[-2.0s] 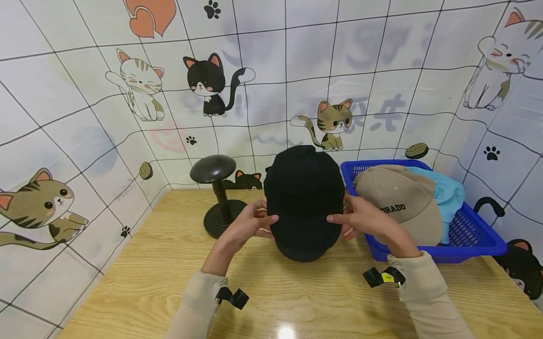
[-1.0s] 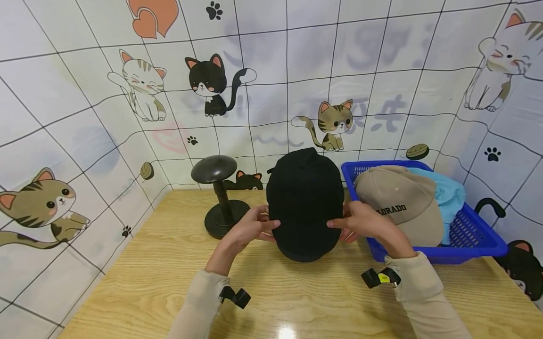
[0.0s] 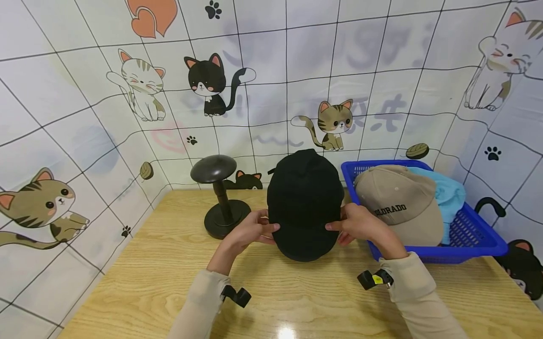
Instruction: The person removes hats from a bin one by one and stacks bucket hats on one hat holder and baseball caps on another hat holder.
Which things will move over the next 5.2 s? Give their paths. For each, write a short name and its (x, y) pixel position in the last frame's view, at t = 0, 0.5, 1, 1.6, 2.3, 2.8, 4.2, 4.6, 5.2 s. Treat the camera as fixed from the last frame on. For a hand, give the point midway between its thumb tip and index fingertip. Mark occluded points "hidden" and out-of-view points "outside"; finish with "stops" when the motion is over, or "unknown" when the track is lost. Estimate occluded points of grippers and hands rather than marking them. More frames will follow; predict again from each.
beige Colorado baseball cap: (400, 202) (400, 202) (400, 202) (400, 202) (400, 202) (400, 202) hidden hidden (406, 178)
left hand: (282, 221) (283, 222) (281, 225) (278, 224) (298, 243) (331, 252) (383, 222) (382, 222) (377, 216)
right hand: (332, 227) (331, 227) (331, 228) (340, 229) (369, 204) (404, 188) unknown

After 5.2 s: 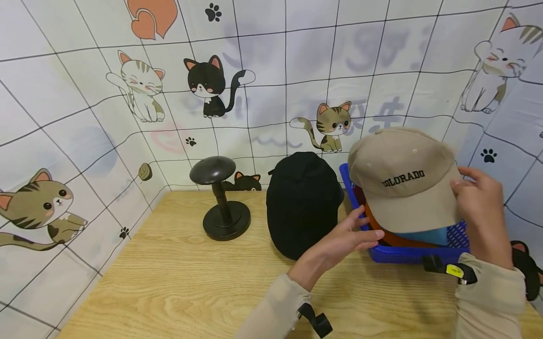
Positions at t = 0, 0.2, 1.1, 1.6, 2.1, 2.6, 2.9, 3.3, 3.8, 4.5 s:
beige Colorado baseball cap: (404, 179) (397, 181) (381, 165) (352, 165) (325, 163) (316, 164) (312, 172) (312, 177) (309, 182) (307, 185)
left hand: (375, 217) (371, 211) (347, 193) (314, 192) (289, 189) (281, 184) (276, 187) (275, 190) (274, 193) (273, 195)
right hand: (463, 172) (453, 170) (431, 167) (393, 174) (363, 175) (348, 179) (345, 187) (344, 190) (339, 193) (338, 193)

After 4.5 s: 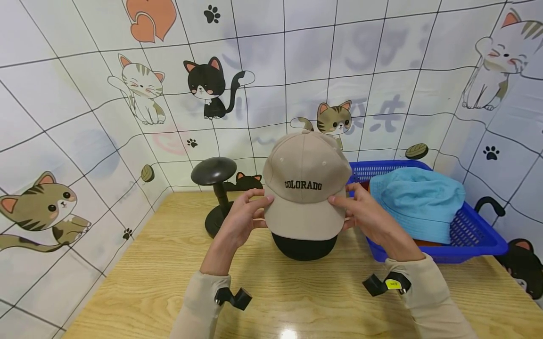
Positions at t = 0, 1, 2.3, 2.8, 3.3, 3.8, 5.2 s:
beige Colorado baseball cap: (305, 186) (305, 191) (305, 197) (304, 200) (304, 203) stops
left hand: (273, 195) (276, 201) (276, 207) (275, 209) (276, 211) (277, 214) (277, 217)
right hand: (338, 193) (336, 198) (335, 201) (334, 205) (334, 207) (333, 208) (334, 219)

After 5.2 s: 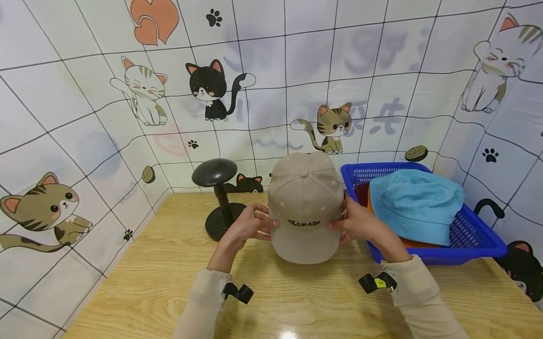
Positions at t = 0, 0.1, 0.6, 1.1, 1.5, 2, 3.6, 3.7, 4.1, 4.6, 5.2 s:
light blue bucket hat: (417, 204) (417, 204) (417, 204) (417, 204) (417, 204) (417, 204) (417, 204) (417, 204) (415, 201) (413, 198) (412, 194)
left hand: (277, 218) (278, 218) (277, 219) (278, 217) (278, 217) (275, 218) (398, 212) (395, 210) (389, 206) stops
right hand: (334, 220) (334, 221) (335, 221) (336, 220) (334, 223) (345, 215) unknown

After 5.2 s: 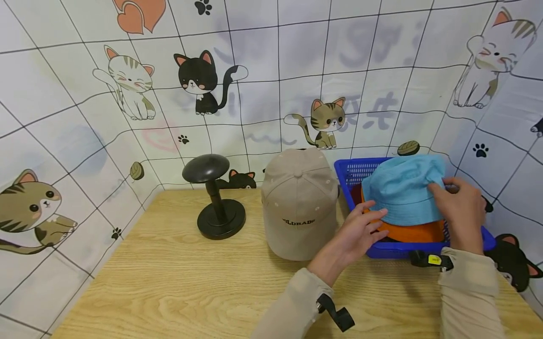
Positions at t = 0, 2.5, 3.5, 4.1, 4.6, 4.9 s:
light blue bucket hat: (405, 190) (416, 192) (358, 157) (218, 151) (187, 158) (194, 165)
left hand: (384, 205) (371, 198) (290, 184) (187, 172) (162, 187) (172, 179)

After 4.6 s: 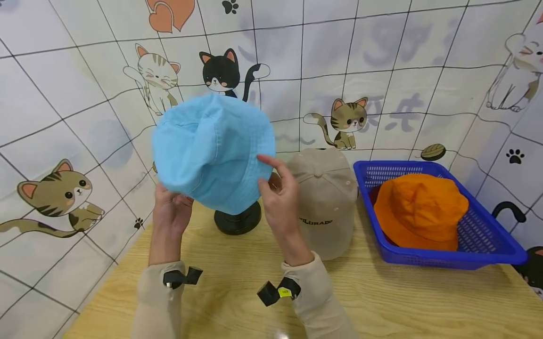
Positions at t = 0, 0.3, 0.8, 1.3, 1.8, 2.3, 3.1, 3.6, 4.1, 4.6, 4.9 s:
light blue bucket hat: (215, 153) (218, 161) (229, 174) (230, 186) stops
left hand: (185, 181) (193, 174) (197, 180) (200, 197) (203, 202) (202, 202) (202, 177) (268, 189) (357, 225) (405, 214) (408, 209)
right hand: (261, 167) (257, 171) (258, 184) (256, 202) (258, 203) (259, 204) (248, 182) (306, 174) (415, 166) (448, 175) (439, 185)

